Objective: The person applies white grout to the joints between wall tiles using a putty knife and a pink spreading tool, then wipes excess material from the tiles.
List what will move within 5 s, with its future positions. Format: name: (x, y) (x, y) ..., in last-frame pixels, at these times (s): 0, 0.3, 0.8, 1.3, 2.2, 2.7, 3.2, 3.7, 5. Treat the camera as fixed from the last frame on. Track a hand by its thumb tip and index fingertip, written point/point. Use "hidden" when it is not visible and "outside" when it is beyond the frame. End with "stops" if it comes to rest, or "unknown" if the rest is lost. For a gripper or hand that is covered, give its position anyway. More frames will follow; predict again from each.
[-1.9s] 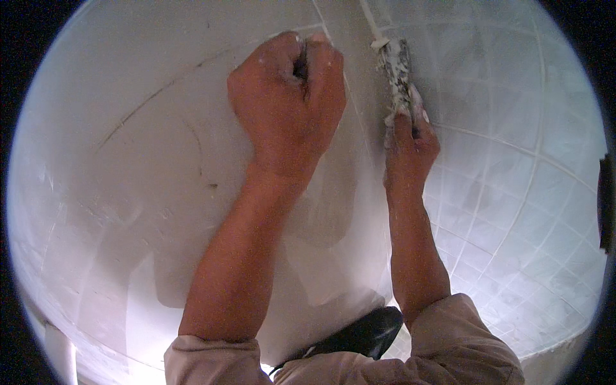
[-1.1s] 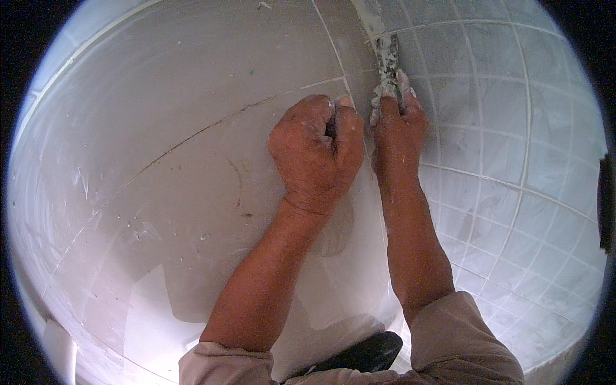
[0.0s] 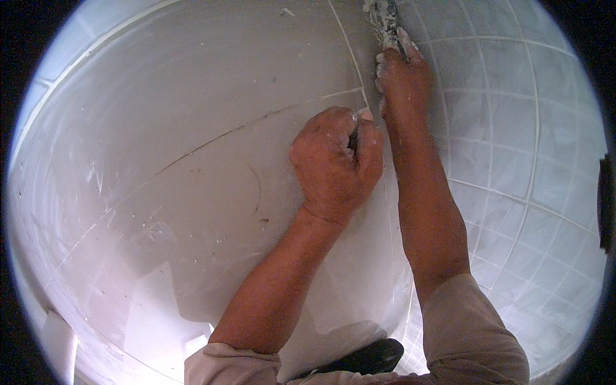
grout-covered putty knife: (390, 37) (385, 29) (418, 13) (422, 5) (431, 95) (440, 44) hidden hidden hidden
left hand: (365, 124)/(354, 139) (374, 126)/(363, 140) (369, 126)/(356, 140) (368, 124)/(355, 140) (359, 114)/(343, 135) (359, 117)/(341, 140) (350, 122)/(337, 141) (361, 123)/(349, 139) (364, 123)/(349, 137)
right hand: (382, 54)/(393, 41) (385, 40)/(388, 36) (423, 19)/(435, 16) (424, 8)/(435, 4) (448, 105)/(449, 91) (449, 53)/(451, 38) (417, 1)/outside outside outside

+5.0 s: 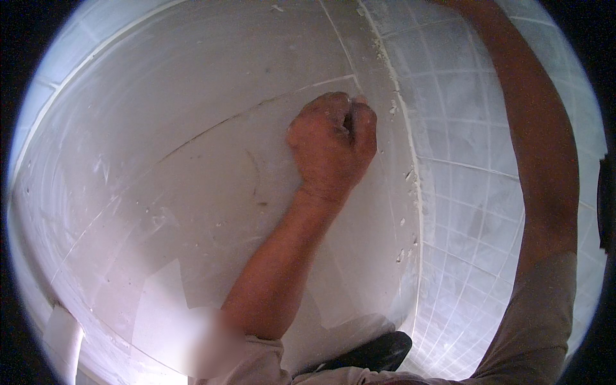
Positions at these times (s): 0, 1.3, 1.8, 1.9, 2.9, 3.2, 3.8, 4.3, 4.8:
grout-covered putty knife: hidden hidden hidden hidden hidden (400, 46) (425, 119) (432, 177) (433, 226)
left hand: (359, 107)/(345, 122) (358, 111)/(346, 124) (359, 111)/(347, 125) (359, 111)/(346, 125) (358, 110)/(345, 123) (357, 108)/(343, 120) (357, 106)/(341, 118) (343, 98)/(333, 123) (343, 96)/(330, 124)
right hand: outside outside outside outside (406, 18)/(413, 19) (420, 55)/(424, 49) (437, 127)/(431, 112) (442, 188)/(439, 175) (437, 237)/(436, 226)

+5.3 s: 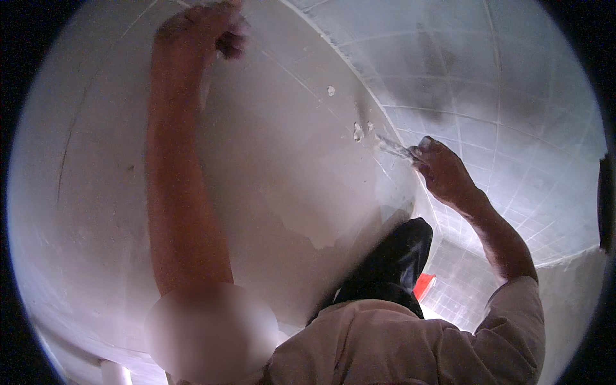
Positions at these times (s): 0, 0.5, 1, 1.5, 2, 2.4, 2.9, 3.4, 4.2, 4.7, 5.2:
grout-covered putty knife: (410, 155) (389, 143) outside outside outside outside outside hidden hidden hidden hidden
left hand: (223, 11)/(219, 30) (392, 125)/(392, 89) (374, 102)/(372, 100) (391, 111)/(383, 101) (393, 109)/(383, 94) (391, 108)/(381, 98) (383, 107)/(373, 97) (384, 103)/(371, 93) (386, 102)/(372, 99) stops
right hand: (418, 164)/(412, 153) (397, 149)/(378, 143) (418, 8)/outside outside outside outside outside unknown

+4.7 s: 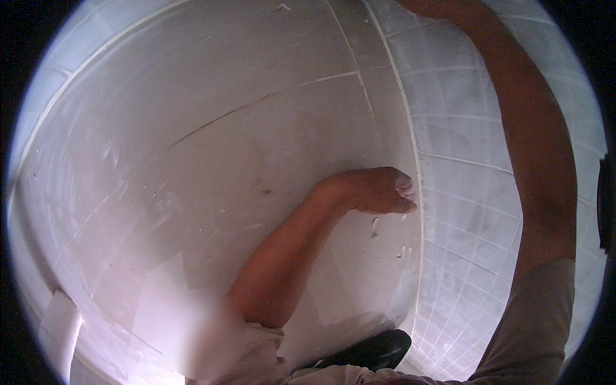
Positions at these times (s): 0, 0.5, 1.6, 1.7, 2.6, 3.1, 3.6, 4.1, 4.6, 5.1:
grout-covered putty knife: hidden hidden (427, 91) (430, 97) (433, 265) (414, 322) (396, 330) (403, 322) (412, 240) (422, 234)
left hand: (412, 207)/(400, 201) (413, 208)/(402, 203) (390, 120)/(389, 130) (388, 117)/(387, 128) (362, 102)/(360, 109) (336, 96)/(325, 95) (363, 292)/(365, 282) (346, 235)/(340, 225) (347, 243)/(346, 236) (354, 247)/(352, 237)
right hand: outside (411, 7)/(422, 7) (449, 115)/(449, 113) (451, 124)/(451, 121) (439, 282)/(430, 265) (420, 329)/(413, 321) (399, 338)/(392, 329) (403, 329)/(403, 316) (413, 249)/(414, 240) (447, 234)/(445, 230)

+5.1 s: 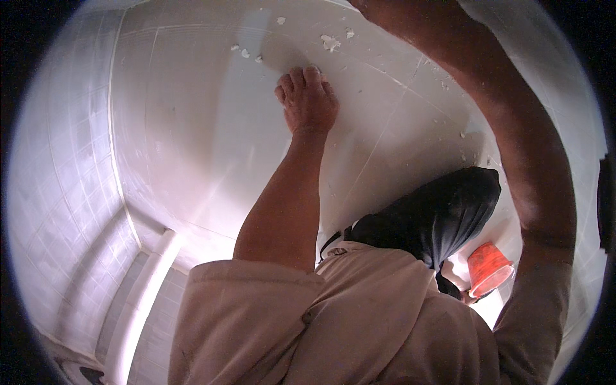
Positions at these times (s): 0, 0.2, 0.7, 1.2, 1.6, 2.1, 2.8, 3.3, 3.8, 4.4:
grout-covered putty knife: (361, 17) (358, 10) outside (394, 13) (438, 41) (477, 78) (503, 113) (483, 159) (397, 78) (426, 96)
left hand: (323, 82)/(312, 74) (324, 80)/(315, 74) (328, 81)/(318, 72) (328, 80)/(318, 71) (325, 80)/(317, 70) (320, 80)/(312, 71) (316, 79)/(306, 70) (311, 79)/(299, 73) (308, 75)/(295, 68) (305, 74)/(293, 68)
right hand: outside outside (367, 3)/outside (416, 24)/(406, 8) (458, 60)/(447, 39) (500, 103)/(486, 78) (521, 142)/(514, 117) (500, 182)/(496, 174) (396, 95)/(402, 88) (417, 115)/(422, 104)

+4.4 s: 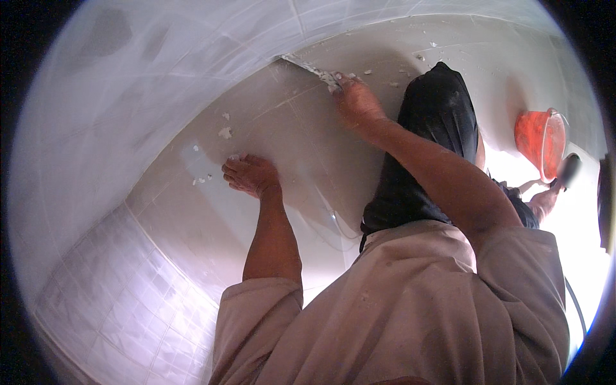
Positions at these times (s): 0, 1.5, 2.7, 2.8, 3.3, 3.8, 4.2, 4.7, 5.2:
grout-covered putty knife: (324, 77) (470, 68) (427, 47) (432, 43) (469, 42) (503, 58) (493, 87) (497, 76) (508, 36)
left hand: (245, 157)/(235, 160) (232, 154)/(221, 163) (278, 118)/(254, 130) (275, 121)/(252, 132) (266, 126)/(248, 137) (272, 117)/(252, 127) (402, 47)/(388, 40) (430, 28)/(416, 31) (323, 68)/(299, 63)
right hand: (334, 97)/(331, 84) (470, 76)/(471, 70) (435, 59)/(435, 52) (443, 56)/(442, 49) (477, 54)/(475, 55) (502, 57)/(499, 56) (499, 99)/(492, 104) (500, 85)/(493, 77) (505, 36)/(500, 35)

